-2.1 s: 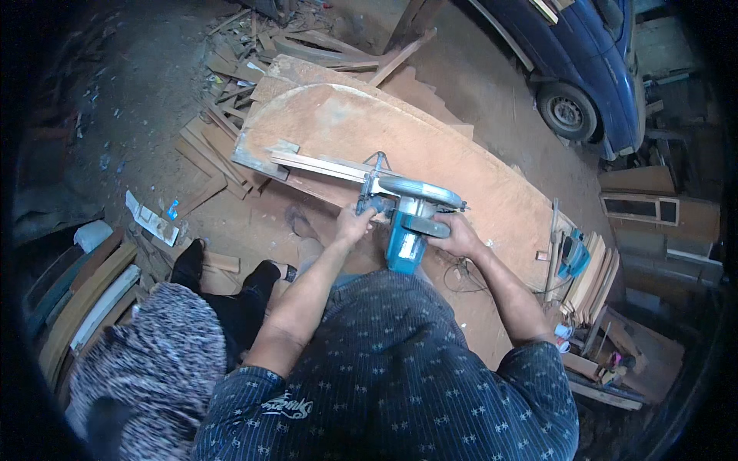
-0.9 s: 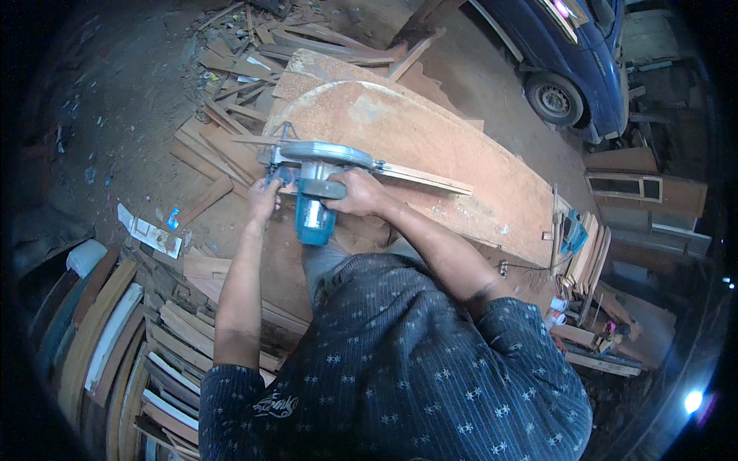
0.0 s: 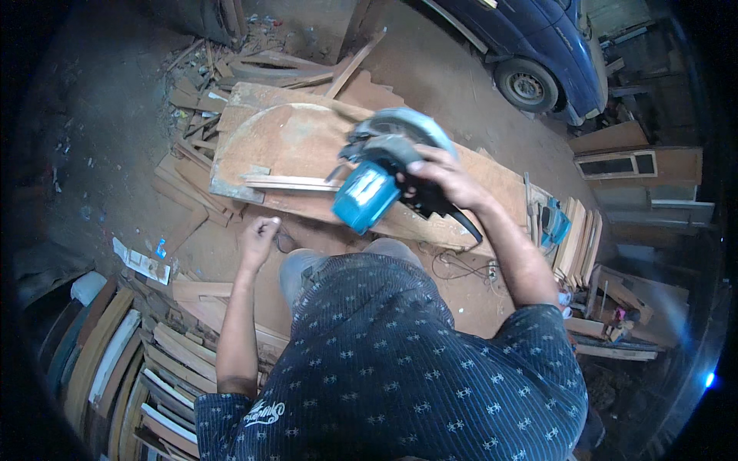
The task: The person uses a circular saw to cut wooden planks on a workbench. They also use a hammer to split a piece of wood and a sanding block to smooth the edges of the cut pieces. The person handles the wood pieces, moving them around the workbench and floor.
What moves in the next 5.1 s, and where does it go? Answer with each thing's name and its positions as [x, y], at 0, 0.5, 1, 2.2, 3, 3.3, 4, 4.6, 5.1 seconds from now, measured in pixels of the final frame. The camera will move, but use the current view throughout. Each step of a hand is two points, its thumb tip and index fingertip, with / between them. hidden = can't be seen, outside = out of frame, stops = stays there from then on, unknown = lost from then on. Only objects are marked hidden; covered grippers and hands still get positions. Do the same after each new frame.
teal circular saw: [387, 168] [510, 171] [490, 198] [499, 198] [499, 198] [499, 198] [532, 195] [466, 225] [450, 223]
pale wooden plank with sawn slit: [302, 183] [335, 190] [415, 183] [385, 203] [338, 191] [332, 188] stops
left hand: [277, 223]/[275, 226] [375, 202]/[375, 188] [422, 198]/[419, 173] [319, 323]/[315, 323] [311, 315]/[307, 317] [332, 267]/[332, 274] [404, 232]/[399, 232] [430, 219]/[422, 226] [417, 223]/[380, 203]
right hand: [410, 169]/[393, 152] [489, 187]/[487, 181] [472, 228]/[472, 225] [439, 219]/[438, 207] [419, 203]/[421, 190] [466, 222]/[469, 217] [532, 209]/[528, 198] [485, 246]/[480, 231] [469, 247]/[465, 235]

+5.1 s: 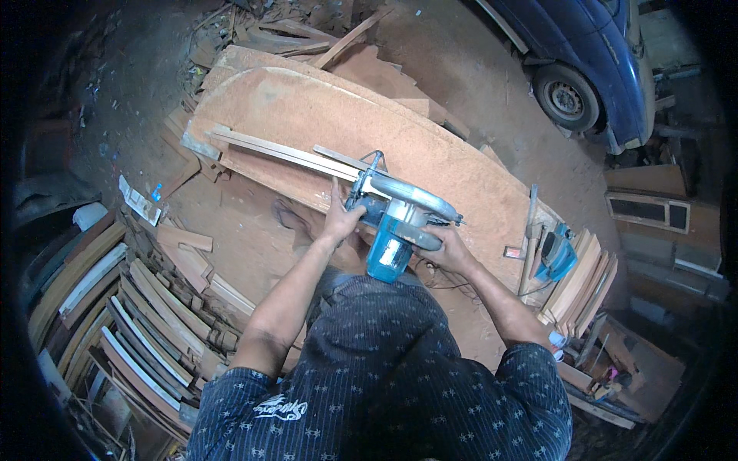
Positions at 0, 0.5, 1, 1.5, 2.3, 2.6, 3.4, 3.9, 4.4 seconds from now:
teal circular saw: [400, 217] [391, 214] [381, 211] [358, 199] [244, 162] [203, 147] [322, 121] [493, 198] [483, 213]
left hand: [364, 209]/[329, 179] [355, 205]/[322, 170] [345, 201]/[322, 173] [324, 191]/[320, 187] [228, 163]/[230, 161] [193, 151]/[195, 150] unknown
right hand: [415, 251]/[414, 235] [405, 251]/[405, 233] [397, 245]/[395, 228] [371, 229]/[371, 214] [241, 186]/[244, 172] [196, 168]/[202, 157] [333, 129]/[343, 107] [467, 224]/[463, 218] [447, 237]/[449, 231]

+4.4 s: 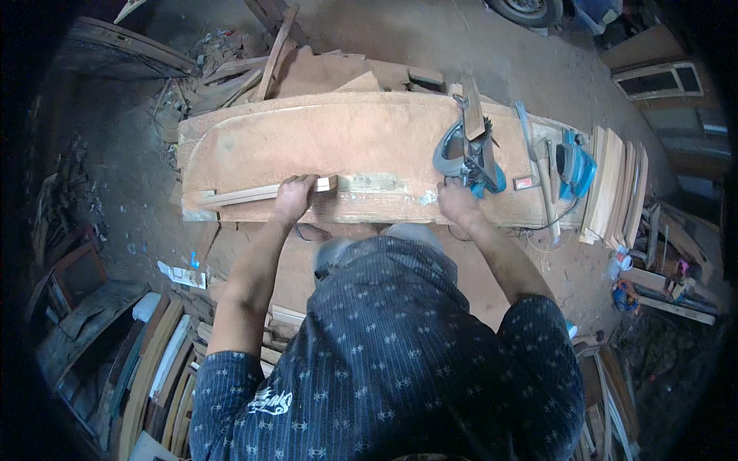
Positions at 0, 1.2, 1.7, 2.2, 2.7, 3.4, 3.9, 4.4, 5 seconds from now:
pale wooden plank with sawn slit: [268, 192] [195, 168] [278, 156] [260, 186] [261, 194] [273, 186] [281, 177] [304, 158] [298, 164]
wooden-handled hatchet hammer: [548, 196] [548, 196] [548, 196] [548, 196] [548, 196] [548, 196] [548, 196] [542, 184] [554, 162]
left hand: [311, 191]/[315, 178] [300, 270]/[303, 243] [264, 300]/[239, 291] [276, 207]/[297, 205] [261, 210]/[293, 205] [273, 206]/[295, 200] [264, 183]/[283, 174] [322, 174]/[324, 175] [311, 174]/[284, 165]
right hand: [444, 196]/[443, 188] [250, 207]/[249, 153] [332, 204]/[318, 159] [289, 220]/[297, 194] [282, 225]/[292, 203] [286, 222]/[283, 202] [441, 166]/[423, 159] [533, 211]/[549, 204] [551, 195]/[552, 192]

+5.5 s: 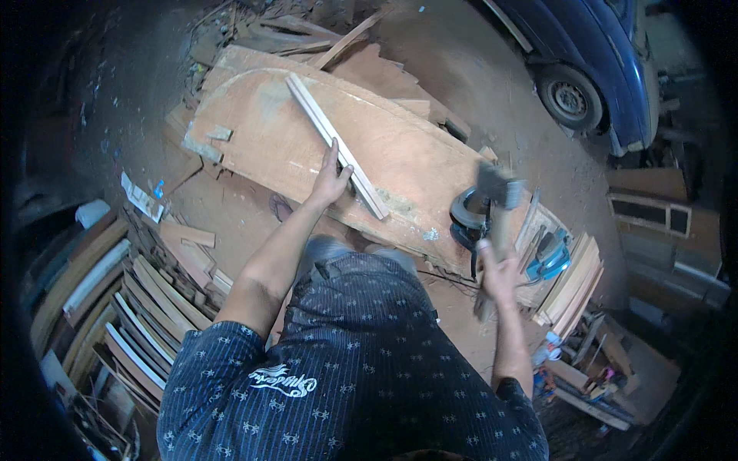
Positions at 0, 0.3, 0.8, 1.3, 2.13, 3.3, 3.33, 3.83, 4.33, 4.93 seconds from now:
pale wooden plank with sawn slit: [338, 146] [333, 144] [319, 139] [324, 141] [318, 133] [258, 157] [252, 158] [165, 162] [192, 138] [191, 123]
wooden-handled hatchet hammer: [498, 219] [407, 218] [399, 216] [405, 232] [377, 208] [353, 201] [342, 202] [274, 173] [259, 141] [226, 128]
left hand: [351, 168]/[332, 139] [352, 168]/[334, 139] [357, 155]/[332, 127] [423, 189]/[423, 153] [378, 211]/[358, 188] [226, 224]/[226, 215] [222, 223]/[222, 212] [134, 170]/[138, 153] [158, 123]/[168, 109] [139, 99]/[129, 102]
right hand: [481, 244]/[482, 243] [409, 245]/[420, 241] [403, 242]/[420, 239] [401, 243]/[417, 238] [381, 233]/[395, 227] [376, 224]/[380, 206] [369, 222]/[373, 203] [287, 196]/[299, 181] [266, 169]/[279, 158] [229, 158]/[243, 145]

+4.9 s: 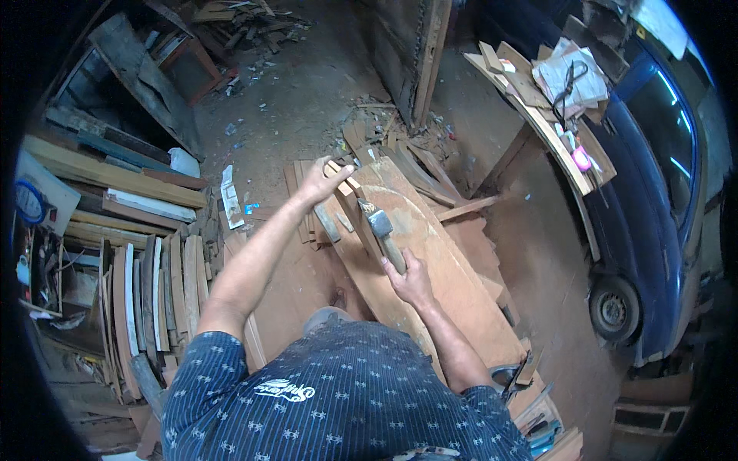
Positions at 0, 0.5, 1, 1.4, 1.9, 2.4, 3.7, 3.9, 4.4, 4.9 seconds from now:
pale wooden plank with sawn slit: [357, 214] [355, 203] [360, 209] [353, 206] [350, 206] [359, 206] [315, 265] [310, 255] [341, 249] [374, 276]
wooden-handled hatchet hammer: [387, 242] [353, 239] [356, 223] [359, 248] [349, 229] [370, 259] [373, 266] stops
left hand: [337, 166]/[320, 154] [348, 154]/[334, 146] [351, 151]/[337, 147] [342, 152]/[330, 147] [342, 152]/[329, 148] [354, 161]/[342, 152] [257, 247]/[257, 235] [244, 233]/[246, 220] [271, 208]/[279, 206] [308, 208]/[318, 210]
right hand: [378, 262]/[388, 259] [370, 255]/[380, 256] [374, 243]/[384, 240] [375, 268]/[388, 272] [370, 252]/[379, 247] [378, 281]/[390, 284] [375, 259]/[395, 259] [372, 252]/[385, 250] [415, 262]/[406, 268] [432, 325]/[425, 325]

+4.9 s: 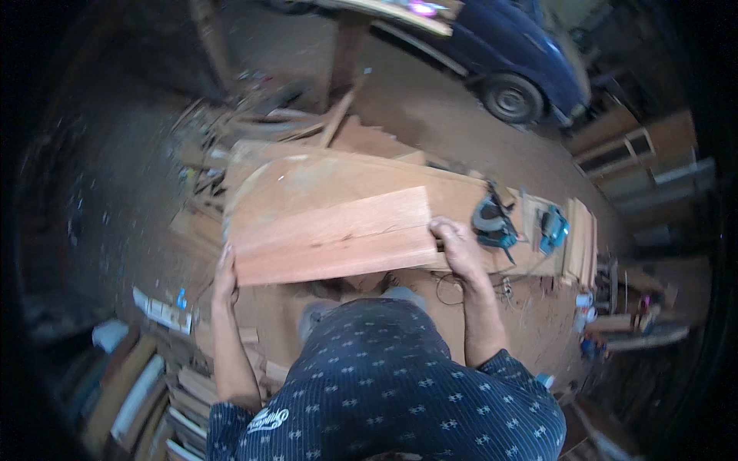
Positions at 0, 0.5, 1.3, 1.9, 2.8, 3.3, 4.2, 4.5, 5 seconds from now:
pale wooden plank with sawn slit: [334, 239] [401, 251] [587, 227] [580, 239] [580, 239] [580, 239] [580, 239] [580, 239] hidden
left hand: [231, 248]/[238, 240] [307, 240]/[319, 238] [404, 264]/[399, 267] [497, 277]/[489, 279] [563, 304]/[560, 305] [539, 297]/[537, 300] [563, 295]/[559, 296] [557, 311]/[552, 314] [565, 285]/[559, 287]
right hand: [433, 227]/[425, 232] [501, 265]/[488, 258] [607, 278]/[601, 271] [515, 347]/[507, 347] [608, 356]/[605, 355] [661, 339]/[661, 336] [671, 288]/[675, 288] [656, 260]/[653, 261] [575, 239]/[573, 239]

